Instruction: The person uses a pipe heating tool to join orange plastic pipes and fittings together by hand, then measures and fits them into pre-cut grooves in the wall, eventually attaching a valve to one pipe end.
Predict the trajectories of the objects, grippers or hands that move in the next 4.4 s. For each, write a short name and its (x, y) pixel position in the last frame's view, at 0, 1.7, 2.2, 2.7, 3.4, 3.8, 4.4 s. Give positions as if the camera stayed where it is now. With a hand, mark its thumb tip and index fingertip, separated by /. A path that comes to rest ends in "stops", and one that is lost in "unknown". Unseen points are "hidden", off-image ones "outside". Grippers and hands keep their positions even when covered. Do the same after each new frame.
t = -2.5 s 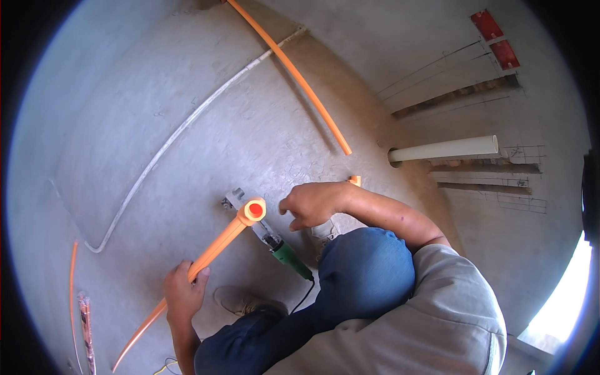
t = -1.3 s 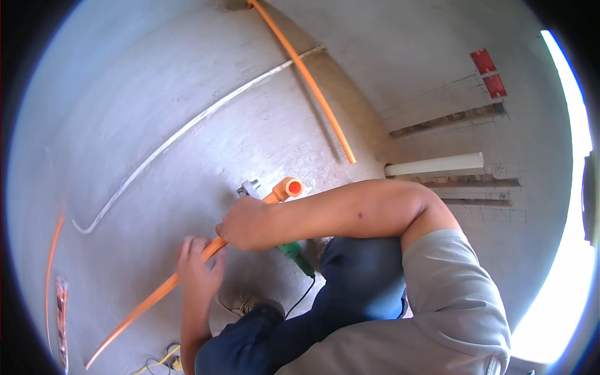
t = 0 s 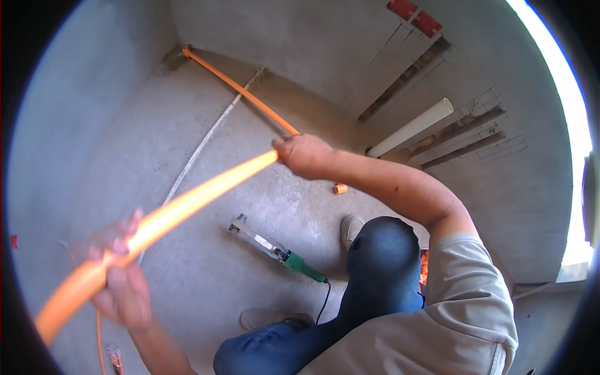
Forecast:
long orange pipe with elbow fitting: (155, 225) (460, 66) (447, 65) (439, 64) (447, 51) (439, 54) (437, 57)
left hand: (114, 270)/(105, 245) (397, 102)/(393, 86) (351, 141)/(346, 135) (355, 143)/(351, 142) (359, 157)/(356, 156) (359, 150)/(357, 151) (363, 147)/(359, 150)
right hand: (286, 157)/(283, 150) (496, 26)/(491, 28) unknown

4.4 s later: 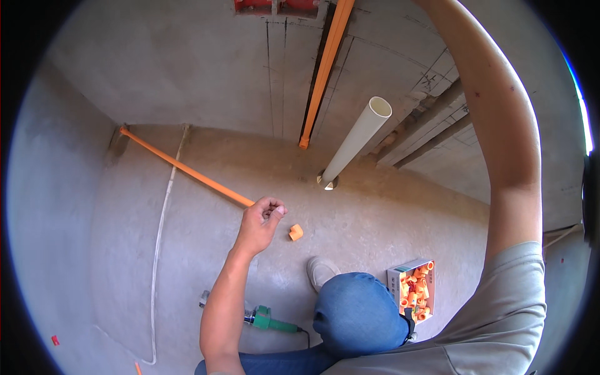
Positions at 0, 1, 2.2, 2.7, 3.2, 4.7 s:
long orange pipe with elbow fitting: (335, 37) (333, 38) hidden (336, 65) (346, 56) (334, 31)
green pipe heating tool: (255, 317) (255, 317) (255, 317) (269, 310) (265, 310) (228, 280)
left hand: (282, 204)/(282, 206) (288, 207)/(290, 209) (264, 337)/(253, 340) (289, 321)/(296, 320) (289, 320)/(294, 321) (271, 89)/(259, 85)

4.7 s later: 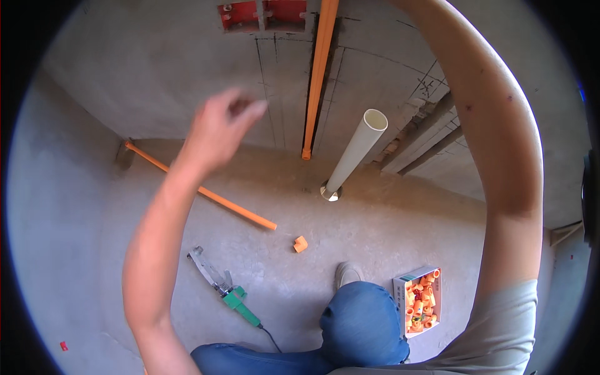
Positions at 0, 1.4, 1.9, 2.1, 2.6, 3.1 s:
yellow and black tape measure: hidden hidden (422, 316) (422, 316) (412, 325) (427, 324)
right hand: outside (425, 229)/(425, 223) (426, 323)/(425, 324) (417, 324)/(422, 323) (419, 316)/(422, 313) (433, 320)/(435, 326)

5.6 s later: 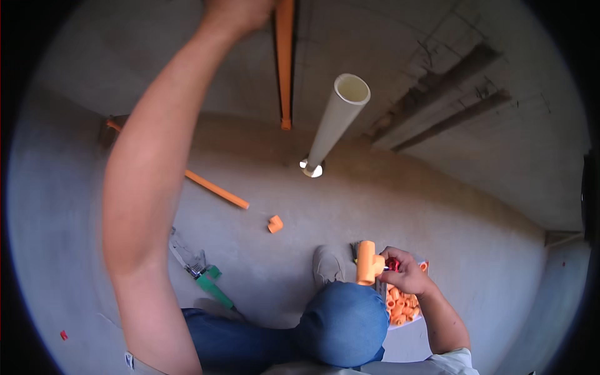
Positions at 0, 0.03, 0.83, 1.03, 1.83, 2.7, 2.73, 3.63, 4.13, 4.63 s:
long orange pipe with elbow fitting: (284, 37) (281, 30) (263, 33) (262, 29) (265, 14) outside outside outside outside outside
orange valve with red handle: (374, 263) (367, 261) (286, 205) (267, 126) (276, 59) (269, 57) (272, 56) (271, 56) (280, 57) (292, 46)
left hand: outside outside outside outside outside outside outside outside outside (252, 25)/(255, 19)
right hand: (376, 277)/(379, 267) (372, 273)/(375, 262) (290, 218)/(281, 198) (257, 139)/(267, 125) (266, 66)/(278, 57) (263, 62)/(277, 47) (264, 62)/(278, 48) (262, 58)/(280, 45) (267, 54)/(283, 45) (272, 44)/(285, 39)

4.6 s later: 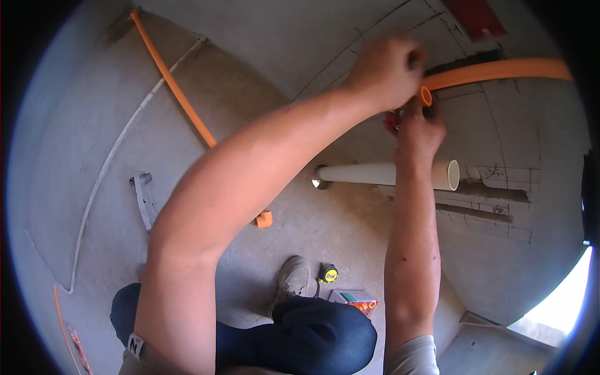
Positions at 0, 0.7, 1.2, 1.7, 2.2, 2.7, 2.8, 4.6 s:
long orange pipe with elbow fitting: (487, 70) (468, 75) (469, 69) (360, 114) (415, 71) (419, 54) (421, 53) (393, 238)
orange valve with red handle: (418, 100) (405, 103) (393, 137) (370, 298) (315, 254) (319, 248) stops
left hand: (419, 65)/(419, 57) (383, 97)/(379, 92) (384, 95)/(373, 93) (373, 77)/(360, 82) (372, 89)/(360, 90) (368, 86)/(357, 88) (368, 86)/(357, 88) (192, 203)/(214, 170)
right hand: (412, 87)/(415, 87) (412, 90)/(417, 89) (397, 134)/(399, 127) (361, 296)/(367, 288) (312, 251)/(315, 244) (318, 248)/(322, 238) (319, 250)/(323, 238) unknown

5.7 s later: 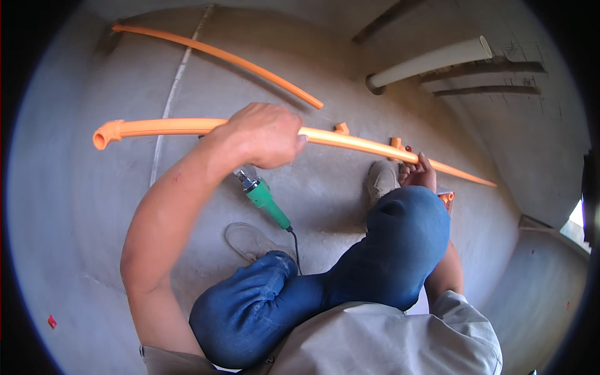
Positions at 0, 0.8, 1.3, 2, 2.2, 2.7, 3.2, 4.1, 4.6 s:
long orange pipe with elbow fitting: (323, 138) (371, 169) (358, 197) (407, 164) (403, 168) (400, 173) (401, 178) (404, 182) (411, 181)
orange and black pipe cutter: hidden (407, 220) (387, 221) (387, 209) (385, 206) (371, 207) (381, 204) stops
left hand: (300, 137)/(283, 135) (293, 167)/(280, 165) (318, 203)/(301, 207) (390, 161)/(372, 158) (385, 164)/(369, 163) (379, 169)/(364, 171) (381, 176)/(367, 175) (383, 182)/(372, 176) (387, 180)/(379, 175)
right hand: (423, 149)/(416, 152) (367, 237)/(357, 234) (381, 235)/(391, 233) (384, 221)/(383, 217) (383, 214)/(377, 221) (367, 229)/(364, 220) (376, 221)/(375, 203) (369, 224)/(370, 210) (370, 219)/(373, 215)

